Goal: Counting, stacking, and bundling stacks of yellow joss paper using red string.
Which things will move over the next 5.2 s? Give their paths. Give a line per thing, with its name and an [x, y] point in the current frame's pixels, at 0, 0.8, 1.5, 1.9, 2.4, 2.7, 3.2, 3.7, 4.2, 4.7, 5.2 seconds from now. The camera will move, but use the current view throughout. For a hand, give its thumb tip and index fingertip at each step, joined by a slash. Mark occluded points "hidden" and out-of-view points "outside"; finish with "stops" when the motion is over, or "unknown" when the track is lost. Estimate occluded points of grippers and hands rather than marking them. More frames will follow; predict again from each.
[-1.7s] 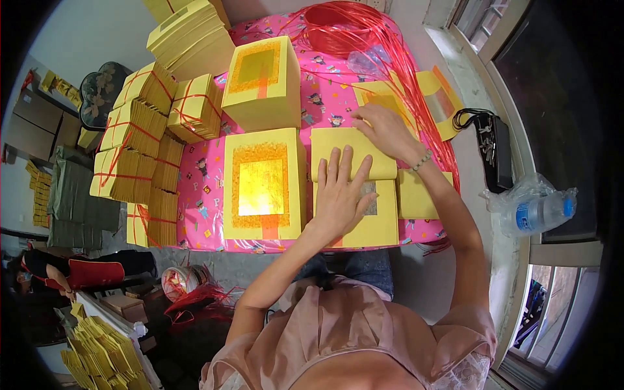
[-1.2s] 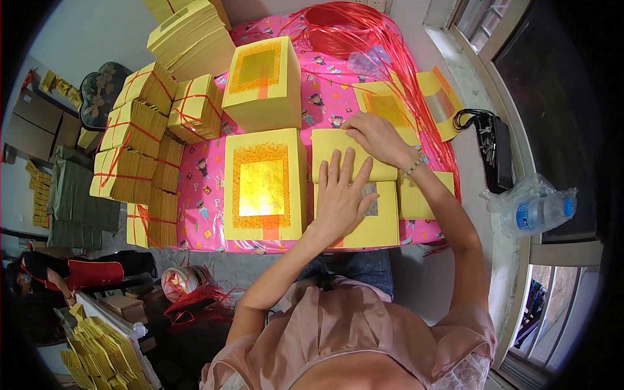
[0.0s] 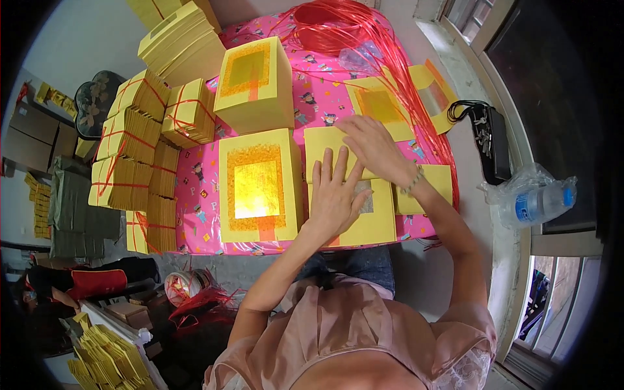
yellow joss paper sheaf with silver foil: [346, 153] [346, 153] [345, 152] [345, 152] [344, 142] [373, 138] [433, 170] [417, 184] stops
right hand: [349, 141]/[343, 128] [366, 209]/[366, 168] [365, 213]/[359, 176] [366, 193]/[357, 167] [366, 169]/[366, 153] [417, 147]/[415, 137] [457, 186]/[454, 174] [439, 190]/[442, 179] [441, 193]/[446, 182] [439, 196]/[450, 181] [433, 199]/[442, 184]

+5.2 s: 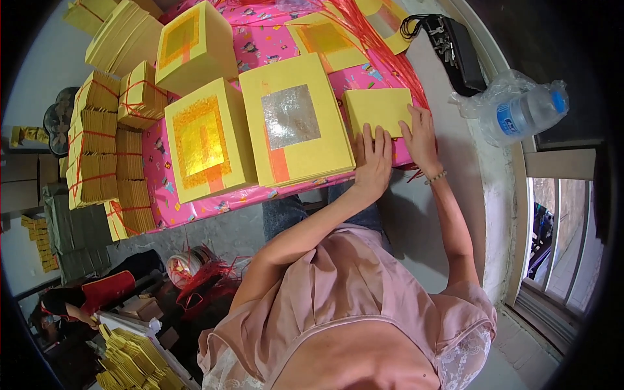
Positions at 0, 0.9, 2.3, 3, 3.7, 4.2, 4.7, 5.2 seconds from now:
yellow joss paper sheaf with silver foil: [293, 117] [298, 116] [302, 115] [300, 110] [298, 86] [300, 89] stops
left hand: [387, 161]/[385, 133] [287, 183]/[287, 160] [275, 175]/[278, 163] [270, 164]/[270, 158] [320, 132]/[298, 87] [320, 121]/[296, 81] stops
right hand: [403, 123]/[410, 106] [333, 174]/[324, 145] [333, 157]/[332, 156] [329, 160]/[327, 146] [299, 59]/[304, 56] [277, 64]/[278, 59] [279, 67]/[279, 62] [281, 72]/[277, 60]

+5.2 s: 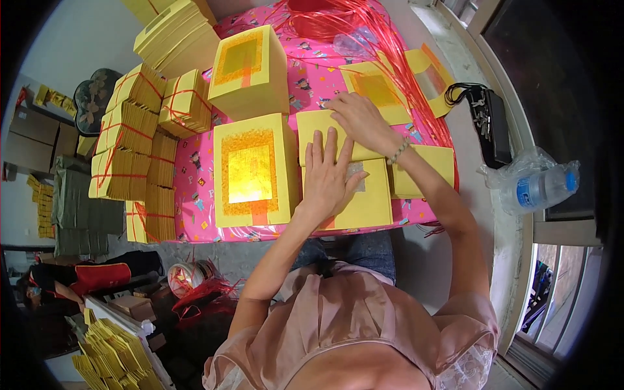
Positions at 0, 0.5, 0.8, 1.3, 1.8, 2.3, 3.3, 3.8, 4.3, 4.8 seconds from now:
right hand: [336, 120]/[333, 106] [373, 168]/[372, 139] [386, 150]/[390, 153] [372, 149]/[382, 156] [369, 149]/[379, 156] [366, 151]/[378, 154] [374, 152]/[382, 148] [365, 179]/[357, 145] [364, 186]/[354, 150] [362, 182]/[351, 152]

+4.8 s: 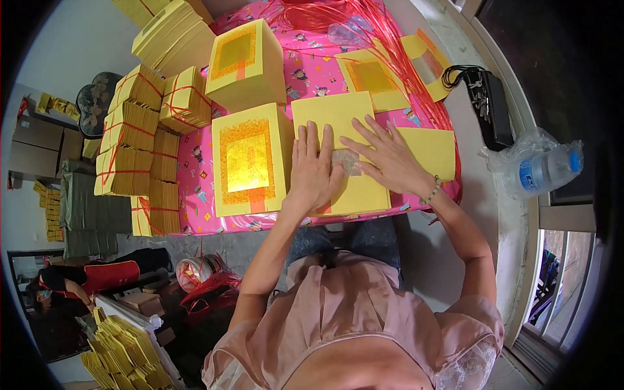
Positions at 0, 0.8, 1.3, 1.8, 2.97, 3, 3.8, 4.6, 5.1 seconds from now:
yellow joss paper sheaf with silver foil: [333, 121] [335, 113] [359, 119] [425, 148] [417, 154] stops
left hand: [339, 164]/[324, 128] [308, 138]/[284, 117] [327, 142]/[314, 123] [408, 152]/[392, 101] [394, 157]/[393, 131] [394, 157]/[393, 132] [397, 149]/[398, 129] [318, 182]/[304, 155] unknown
right hand: [359, 167]/[347, 138] [363, 144]/[359, 121] [397, 126]/[396, 117] [450, 150]/[454, 148] [440, 151]/[447, 150] [440, 151]/[447, 150] [409, 163]/[415, 137] [395, 143]/[400, 119] [379, 147]/[388, 131]

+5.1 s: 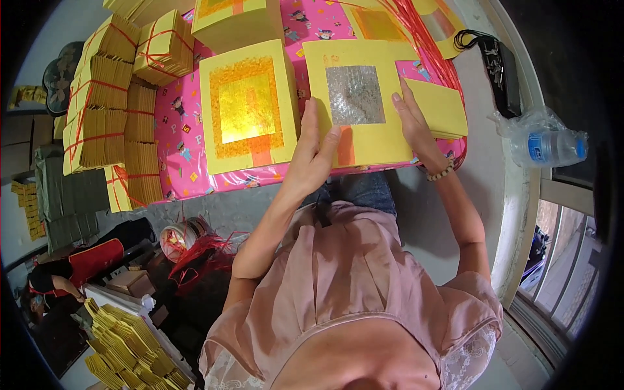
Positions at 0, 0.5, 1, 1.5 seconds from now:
right hand: [395, 96]/[400, 81] [388, 160]/[381, 121] [386, 162]/[377, 130] [385, 163]/[378, 130]

